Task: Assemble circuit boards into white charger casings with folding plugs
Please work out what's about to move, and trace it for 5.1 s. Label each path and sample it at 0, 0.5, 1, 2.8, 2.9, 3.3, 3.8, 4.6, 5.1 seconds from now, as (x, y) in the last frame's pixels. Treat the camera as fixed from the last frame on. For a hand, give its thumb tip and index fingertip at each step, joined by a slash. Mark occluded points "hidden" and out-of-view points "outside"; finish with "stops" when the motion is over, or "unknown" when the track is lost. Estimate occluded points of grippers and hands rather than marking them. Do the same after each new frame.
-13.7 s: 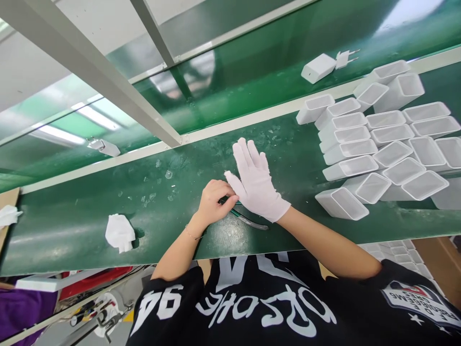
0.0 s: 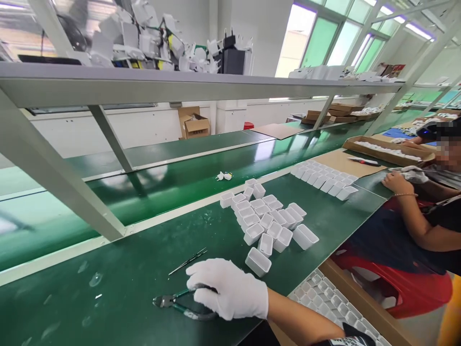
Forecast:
white charger casing: (227, 200) (227, 200) (227, 200) (168, 249) (157, 249) (101, 258) (91, 258) (70, 256) (85, 261)
circuit board with white plug: (224, 176) (224, 176) (224, 176) hidden (175, 184) (134, 195) (91, 224) (89, 229) (80, 230)
right hand: (193, 300)/(191, 298) (232, 323)/(220, 314) (285, 296)/(269, 284) unknown

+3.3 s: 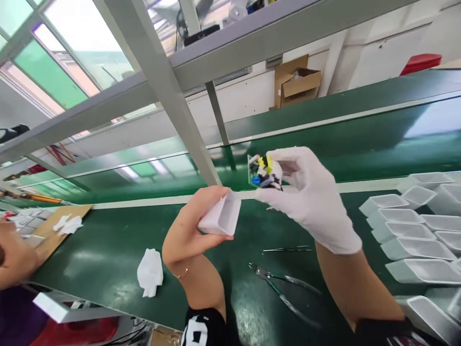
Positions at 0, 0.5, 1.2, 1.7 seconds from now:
white charger casing: (220, 214) (215, 212) (206, 207) (213, 213)
circuit board with white plug: (264, 172) (240, 197) (235, 200) (236, 203)
left hand: (237, 234)/(232, 187) (213, 207)/(223, 176) (215, 206)/(210, 175) (218, 210)/(220, 178)
right hand: (251, 194)/(267, 164) (243, 212)/(253, 213) (251, 215)/(237, 194) (255, 230)/(237, 210)

